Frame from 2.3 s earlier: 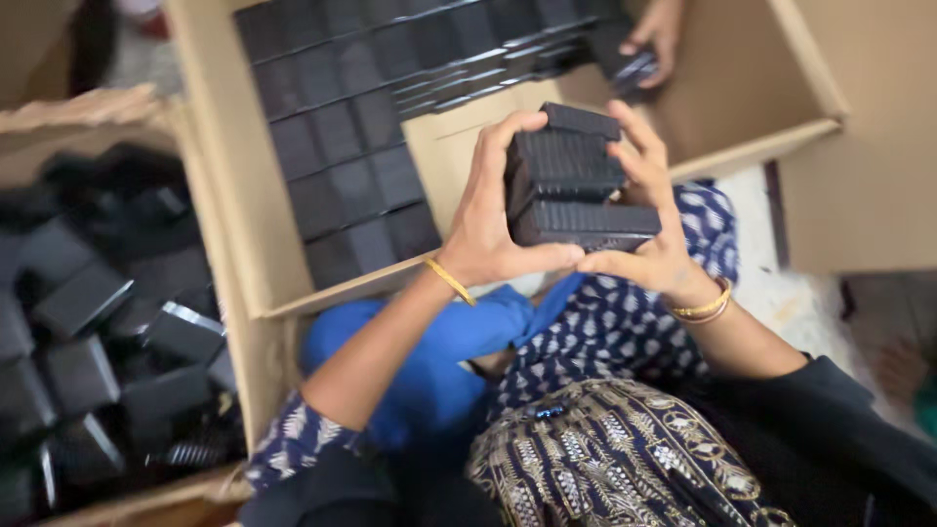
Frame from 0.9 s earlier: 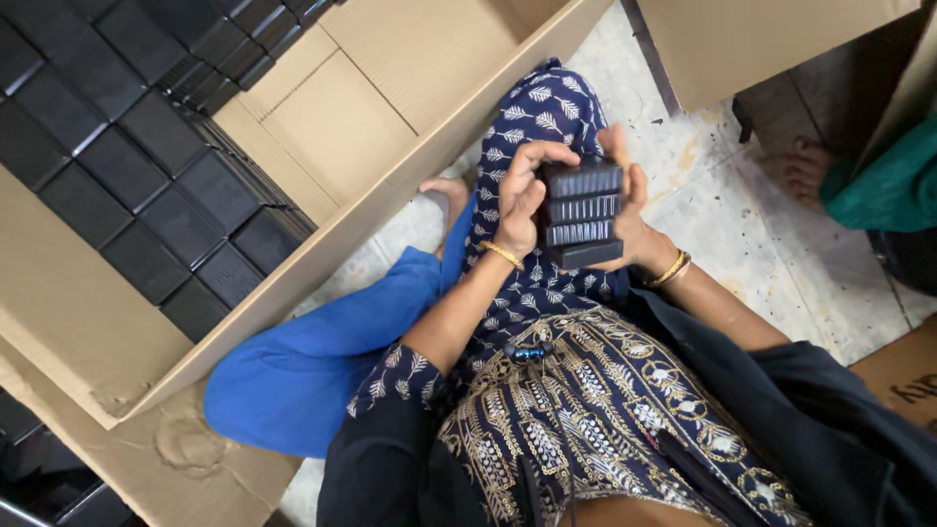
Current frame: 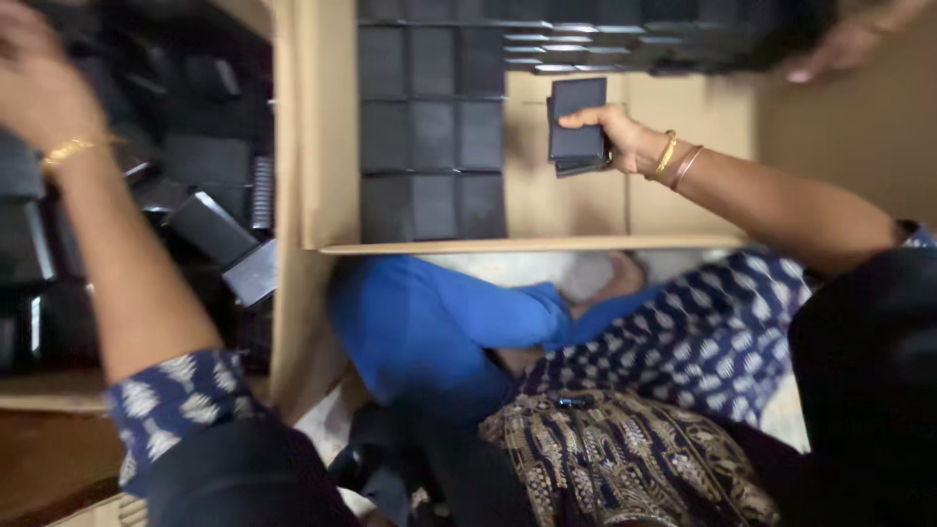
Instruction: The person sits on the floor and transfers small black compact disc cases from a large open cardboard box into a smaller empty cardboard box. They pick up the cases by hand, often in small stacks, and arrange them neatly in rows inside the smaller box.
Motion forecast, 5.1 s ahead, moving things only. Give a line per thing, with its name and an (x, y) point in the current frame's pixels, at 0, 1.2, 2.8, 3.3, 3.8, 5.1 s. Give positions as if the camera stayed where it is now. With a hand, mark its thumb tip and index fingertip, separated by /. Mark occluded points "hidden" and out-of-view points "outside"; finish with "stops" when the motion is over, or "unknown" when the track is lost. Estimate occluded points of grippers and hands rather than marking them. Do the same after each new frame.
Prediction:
stack of black cases: (578, 126) (535, 66) (526, 59) stops
stack of black cases: hidden hidden hidden hidden (611, 127) (624, 155)
left hand: (71, 37)/(57, 18) (495, 84)/(473, 64) unknown
right hand: (568, 115)/(560, 119) (565, 69)/(540, 45) (651, 77)/(632, 84) (553, 110)/outside (613, 131)/(660, 35) (628, 154)/(663, 83)

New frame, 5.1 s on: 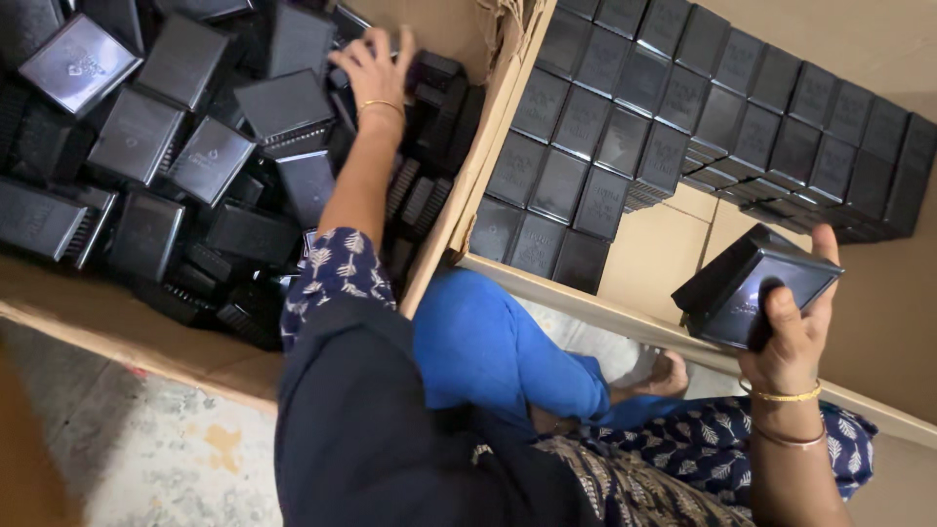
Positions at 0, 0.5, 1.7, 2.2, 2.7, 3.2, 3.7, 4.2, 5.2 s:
stack of black cases: (757, 288) (749, 289) (753, 292) outside (515, 502) outside (510, 485) (766, 373) (636, 232)
left hand: (392, 56)/(408, 7) (389, 65)/(390, 35) (405, 102)/(359, 14) (540, 325)/(499, 151) (448, 440)/(440, 355) (475, 484)/(489, 392) (447, 439)/(451, 351) (468, 378)/(431, 326) (508, 345)/(501, 330)
right hand: (777, 293)/(814, 238) (768, 291)/(805, 238) (754, 292)/(784, 247) (639, 484)/(701, 415) (484, 509)/(526, 424) (496, 514)/(542, 409) (484, 471)/(509, 370) (697, 432)/(695, 355) (638, 204)/(605, 213)

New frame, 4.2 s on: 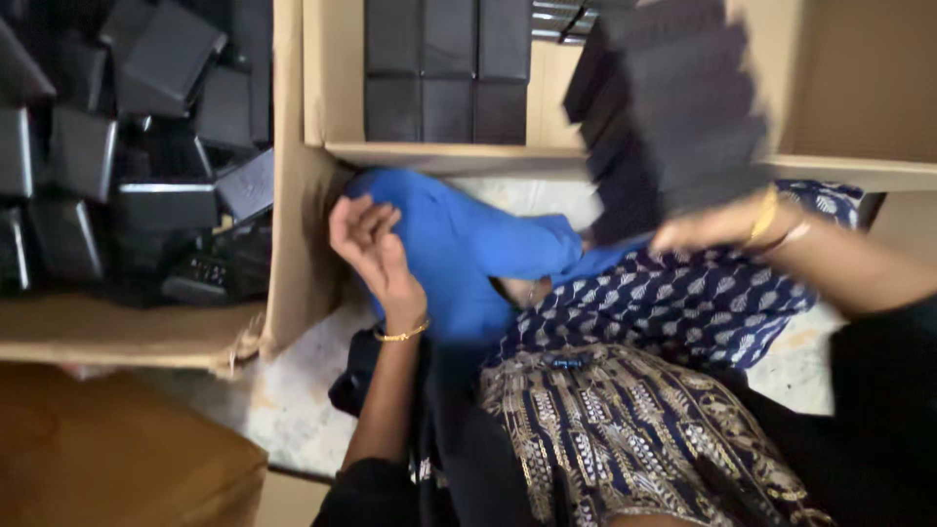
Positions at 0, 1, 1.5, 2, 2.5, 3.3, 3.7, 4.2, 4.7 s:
stack of black cases: (666, 120) (558, 39) stops
stack of black cases: hidden hidden hidden hidden (182, 45) outside (565, 20) (633, 44) (658, 61)
left hand: (401, 238)/(354, 201) (448, 201)/(434, 188) (357, 181)/(335, 166) (155, 4)/outside (208, 48)/(168, 43) outside unknown
right hand: (644, 218)/(634, 144) (565, 6)/(538, 34) outside/(612, 17) (650, 116)/(631, 75) (637, 112)/(626, 74) (625, 110)/(629, 24) (599, 62)/outside (661, 83)/(644, 33) (683, 100)/(672, 39)

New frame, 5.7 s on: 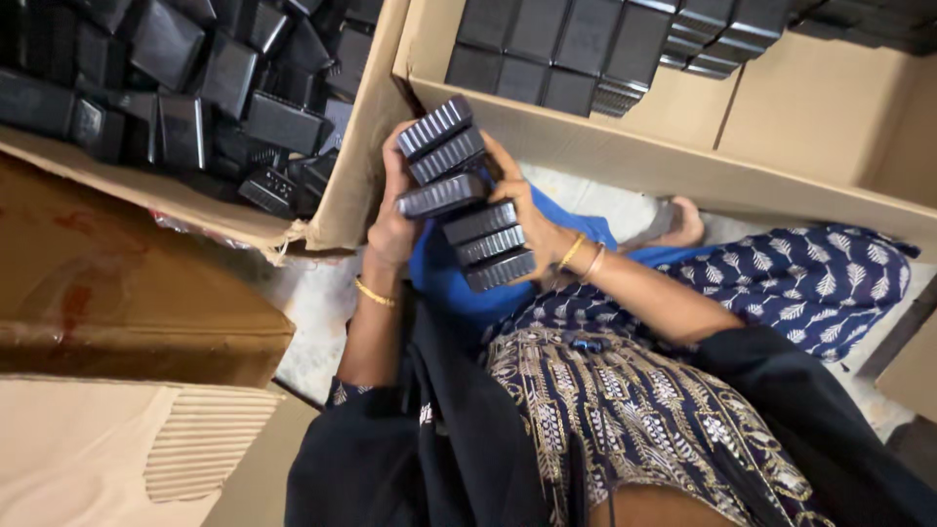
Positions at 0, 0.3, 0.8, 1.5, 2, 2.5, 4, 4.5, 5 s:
stack of black cases: (483, 234) (471, 227) (465, 236) (461, 256) (675, 198) (669, 127) (619, 93) stops
black ribbed case: (435, 126) (452, 164) (459, 166) (414, 176) (412, 162) (419, 163) (724, 120) (690, 88) (679, 67)
left hand: (411, 203)/(420, 123) (448, 189)/(447, 157) (428, 167)/(432, 157) (403, 167)/(391, 168) (396, 159)/(390, 156) (411, 167)/(396, 155) unknown
right hand: (496, 278)/(492, 194) (483, 285)/(499, 166) (475, 297)/(498, 202) (466, 301)/(488, 217) (651, 287)/(668, 178) (683, 126)/(660, 133) (727, 146)/(760, 107) (698, 108)/(723, 56) (693, 69)/outside

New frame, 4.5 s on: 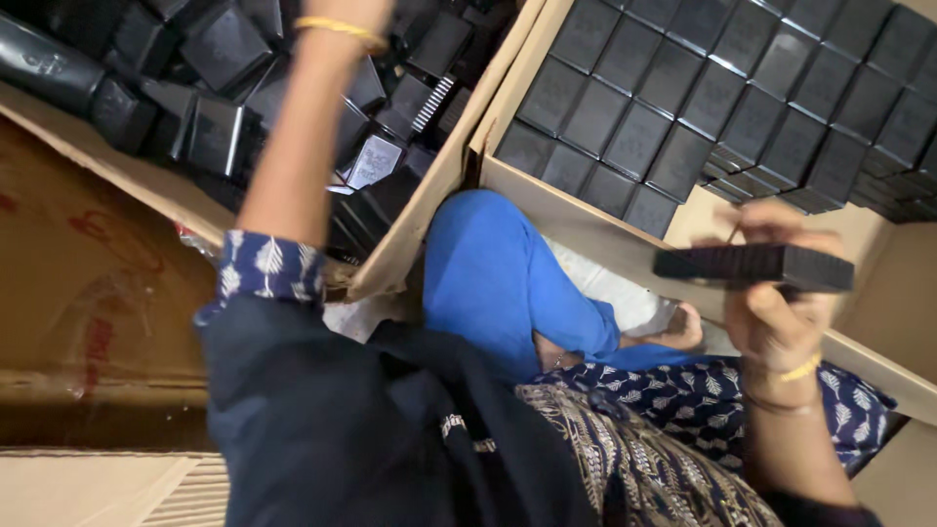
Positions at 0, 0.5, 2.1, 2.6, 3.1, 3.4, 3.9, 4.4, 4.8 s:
black ribbed case: (753, 266) (739, 237) (725, 252) (688, 284) (585, 291) (563, 294) (565, 302) (555, 289) (529, 355)
stack of black cases: hidden (711, 197) (708, 201) (659, 251) (551, 262) (529, 272) (538, 264) (523, 269) (520, 310)
right hand: (760, 291)/(787, 247) (759, 252)/(791, 180) (746, 254)/(748, 214) (722, 277)/(683, 214) (602, 276)/(561, 261) (572, 282)/(549, 277) (572, 288)/(552, 282) (561, 278)/(547, 260) (509, 365)/(585, 281)

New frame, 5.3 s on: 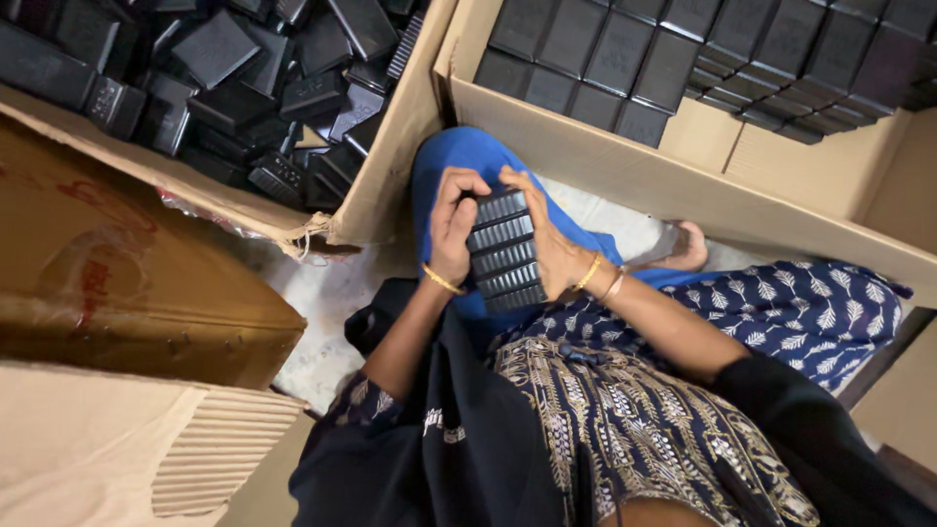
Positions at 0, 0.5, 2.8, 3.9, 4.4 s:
small bunch of black cases: hidden hidden hidden (226, 43) outside
left hand: (471, 205)/(481, 195) (484, 210)/(486, 185) (343, 42)/outside (273, 74)/(246, 49) outside
right hand: (511, 297)/(526, 180) (526, 253)/(521, 186) (709, 155)/(713, 108) (703, 152)/(712, 104) (620, 104)/outside

